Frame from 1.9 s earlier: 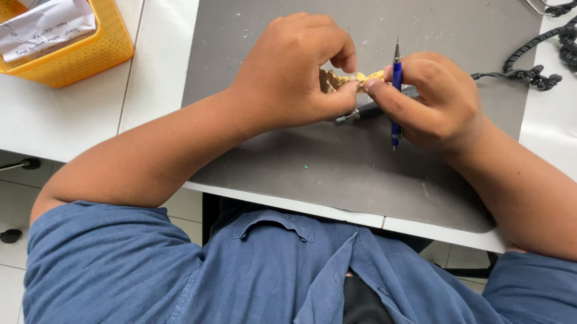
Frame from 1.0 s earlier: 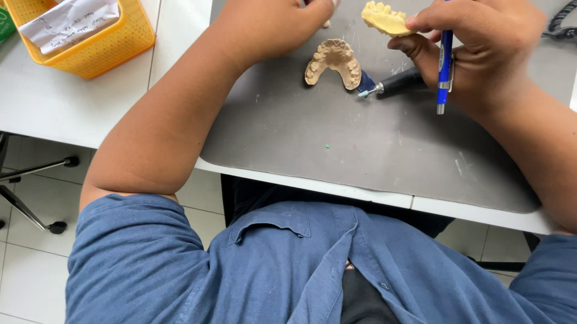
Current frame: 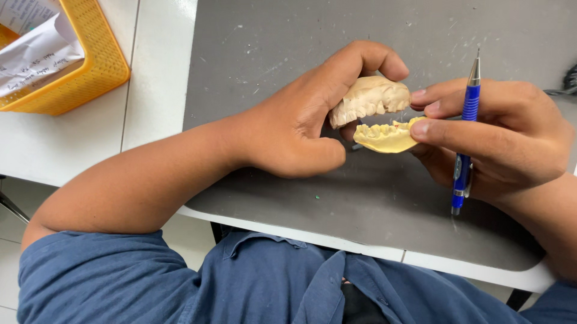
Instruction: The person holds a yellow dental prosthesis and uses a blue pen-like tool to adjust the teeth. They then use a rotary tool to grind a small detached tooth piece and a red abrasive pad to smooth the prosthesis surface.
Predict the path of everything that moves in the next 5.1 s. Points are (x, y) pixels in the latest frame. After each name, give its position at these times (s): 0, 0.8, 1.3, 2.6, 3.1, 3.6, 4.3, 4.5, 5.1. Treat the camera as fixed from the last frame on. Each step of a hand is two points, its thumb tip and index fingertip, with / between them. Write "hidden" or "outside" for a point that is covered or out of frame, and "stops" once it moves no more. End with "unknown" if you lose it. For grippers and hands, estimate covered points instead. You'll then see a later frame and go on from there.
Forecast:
yellow lower dental model: (389, 137) (390, 143) (381, 147) (374, 156) (371, 157) (379, 155) (380, 153) (379, 155) (375, 174)
beige upper dental model: (371, 99) (378, 113) (382, 125) (371, 145) (371, 142) (376, 143) (376, 115) (377, 116) (377, 140)
blue mechanical pencil: (467, 133) (459, 132) (453, 137) (506, 105) (432, 62) stops
left hand: (340, 145)/(390, 71) (367, 168)/(377, 91) (382, 179)/(386, 95) (372, 174)/(388, 118) (374, 177)/(383, 116) (379, 175)/(387, 109) (380, 171)/(394, 113) (376, 171)/(394, 114) (367, 190)/(392, 139)
right hand: (403, 129)/(419, 126) (409, 130)/(414, 122) (402, 140)/(408, 127) (444, 110)/(455, 71) (464, 81)/(453, 51) (407, 161)/(397, 153) (407, 155)/(393, 153) (409, 156)/(394, 154) (396, 174)/(415, 152)

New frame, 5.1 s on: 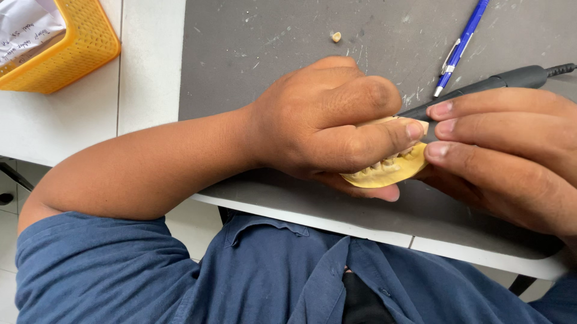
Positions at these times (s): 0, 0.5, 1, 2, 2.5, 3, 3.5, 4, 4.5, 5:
beige upper dental model: (388, 126) (382, 164) (376, 162) (386, 146) stops
left hand: (376, 189)/(410, 137) (371, 190)/(405, 145) (369, 198)/(403, 142) (394, 199)/(406, 119) (387, 199)/(407, 119) (387, 202)/(406, 118) (389, 197)/(408, 115) (387, 201)/(404, 115) (384, 207)/(398, 114) (381, 202)/(408, 115)
right hand: (408, 169)/(434, 150) (407, 174)/(424, 133) (417, 171)/(420, 158) (423, 172)/(415, 166) (418, 185)/(411, 173) (428, 176)/(420, 170) (437, 164)/(431, 153) (429, 171)/(421, 164) (430, 178)/(420, 166) (429, 176)/(417, 161)

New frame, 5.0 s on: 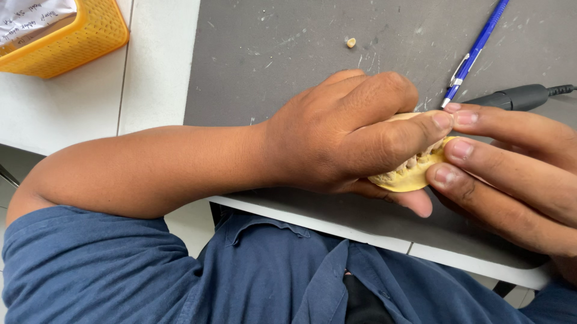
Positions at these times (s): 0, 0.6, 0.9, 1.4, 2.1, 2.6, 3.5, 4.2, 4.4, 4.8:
yellow lower dental model: (410, 175) (408, 166) (406, 163) (407, 164) (408, 170) (402, 177) (399, 170) (413, 164) (410, 172) (406, 185)
beige upper dental model: (410, 155) (391, 168) (399, 158) (400, 156) (399, 163) (409, 130) (401, 151) (409, 140) (408, 153) (408, 135)
left hand: (402, 211)/(444, 129) (427, 184)/(442, 115) (426, 181)/(438, 112) (425, 195)/(438, 114) (415, 201)/(443, 125) (416, 198)/(436, 144) (420, 197)/(436, 127) (431, 191)/(449, 113) (426, 195)/(448, 123) (410, 197)/(443, 140)
right hand: (441, 188)/(435, 172) (437, 178)/(438, 156) (434, 171)/(441, 158) (442, 171)/(438, 159) (434, 170)/(432, 163) (423, 179)/(431, 166) (422, 175)/(433, 159) (418, 165)/(443, 149) (422, 170)/(440, 155) (435, 184)/(436, 165)

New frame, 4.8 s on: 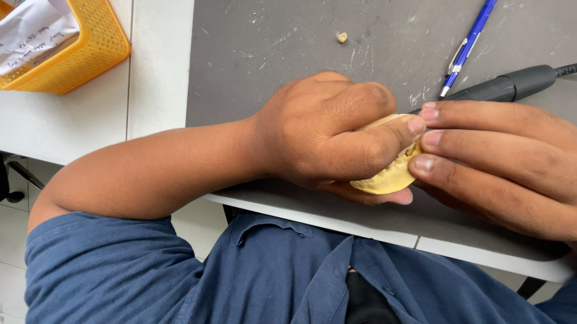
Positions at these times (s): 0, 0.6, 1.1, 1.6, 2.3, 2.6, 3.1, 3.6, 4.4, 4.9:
yellow lower dental model: (388, 178) (392, 184) (389, 191) (387, 193) (388, 191) (387, 190) (398, 169) (405, 121) (414, 161) (402, 161)
beige upper dental model: (386, 126) (394, 132) (388, 146) (391, 145) (392, 144) (393, 143) (392, 146) (389, 109) (401, 118) (393, 114)
left hand: (391, 191)/(415, 129) (391, 189)/(412, 141) (384, 207)/(418, 151) (381, 212)/(411, 153) (381, 211)/(415, 152) (379, 211)/(413, 152) (400, 189)/(428, 116) (404, 142)/(432, 75) (402, 203)/(444, 118) (390, 184)/(429, 126)
right hand: (424, 176)/(418, 156) (428, 183)/(417, 165) (427, 207)/(425, 181) (431, 196)/(426, 184) (430, 197)/(430, 183) (429, 198)/(430, 182) (442, 169)/(431, 167) (425, 136)/(421, 91) (427, 173)/(436, 142) (416, 168)/(425, 147)

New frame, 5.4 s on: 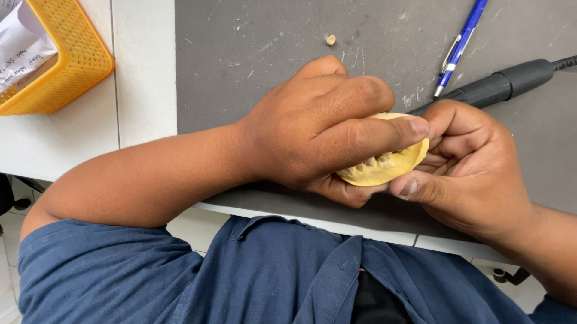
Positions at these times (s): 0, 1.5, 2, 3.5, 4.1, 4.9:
yellow lower dental model: (388, 167) (396, 164) (399, 162) (396, 163) (397, 160) (381, 163)
beige upper dental model: (383, 121) (387, 117) (388, 113) (391, 114) (388, 112) (373, 154)
left hand: (368, 188)/(411, 128) (380, 185)/(418, 124) (383, 184)/(424, 121) (385, 178)/(418, 124) (384, 181)/(420, 123) (365, 176)/(407, 129)
right hand: (403, 180)/(413, 154) (415, 176)/(394, 138) (423, 171)/(398, 133) (422, 171)/(390, 134) (422, 168)/(394, 127) (406, 171)/(394, 132)

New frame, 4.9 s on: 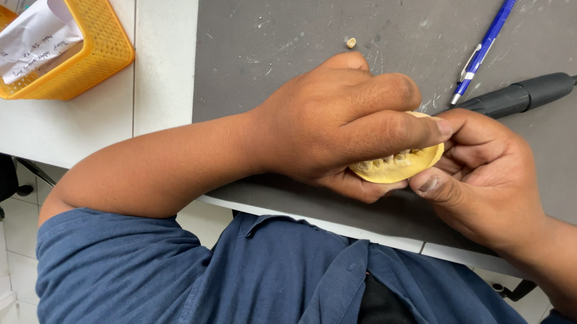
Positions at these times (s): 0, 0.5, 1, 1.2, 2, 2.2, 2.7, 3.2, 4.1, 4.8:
yellow lower dental model: (400, 167) (400, 164) (410, 161) (411, 160) (402, 175) (397, 172) (400, 172) (399, 176) (383, 188) (381, 190)
beige upper dental model: (392, 157) (396, 152) (421, 109) (421, 108) (396, 164) (389, 160) (391, 159) (388, 164) (378, 170) (376, 172)
left hand: (384, 178)/(433, 132) (395, 176)/(434, 129) (401, 191)/(441, 121) (403, 174)/(450, 117) (385, 184)/(438, 142) (381, 184)/(433, 137) (388, 188)/(438, 138) (388, 196)/(435, 142) (370, 211)/(422, 168) (364, 222)/(417, 168)
right hand: (424, 176)/(412, 135) (426, 170)/(419, 134) (420, 171)/(390, 145) (421, 168)/(396, 137) (411, 197)/(397, 161) (410, 197)/(395, 160) (412, 199)/(393, 156) (411, 201)/(390, 166) (396, 216)/(389, 176) (394, 216)/(388, 183)

